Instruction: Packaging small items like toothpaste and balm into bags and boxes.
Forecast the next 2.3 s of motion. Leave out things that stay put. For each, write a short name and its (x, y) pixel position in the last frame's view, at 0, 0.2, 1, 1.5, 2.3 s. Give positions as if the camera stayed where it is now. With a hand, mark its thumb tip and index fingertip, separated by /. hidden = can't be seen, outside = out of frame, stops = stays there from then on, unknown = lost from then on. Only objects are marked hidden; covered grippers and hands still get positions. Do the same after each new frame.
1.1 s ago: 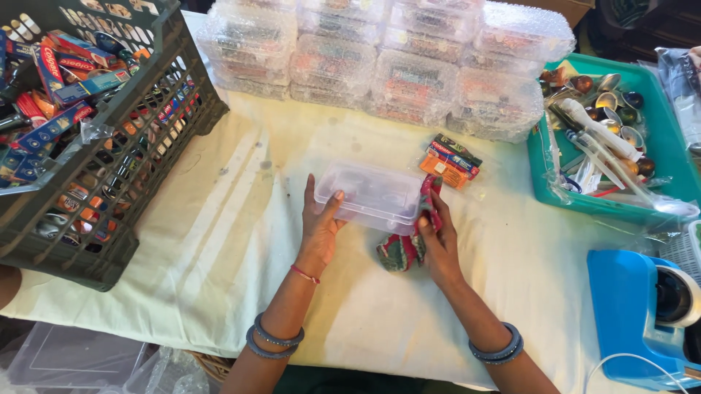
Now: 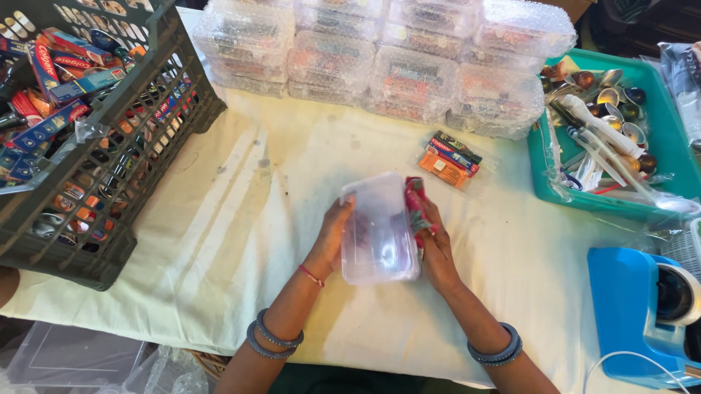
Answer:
clear plastic box: (379, 230) (360, 217) (342, 188) (391, 208) (386, 201)
red and green cloth: (416, 213) (400, 247) (368, 274) (400, 227) (412, 232)
left hand: (350, 197)/(360, 196) (330, 190)/(336, 193) (326, 188)/(313, 175) (374, 232)/(379, 198) (379, 226)/(370, 194)
right hand: (421, 226)/(419, 199) (410, 238)/(403, 209) (381, 277)/(365, 253) (422, 243)/(405, 214) (435, 206)/(422, 199)

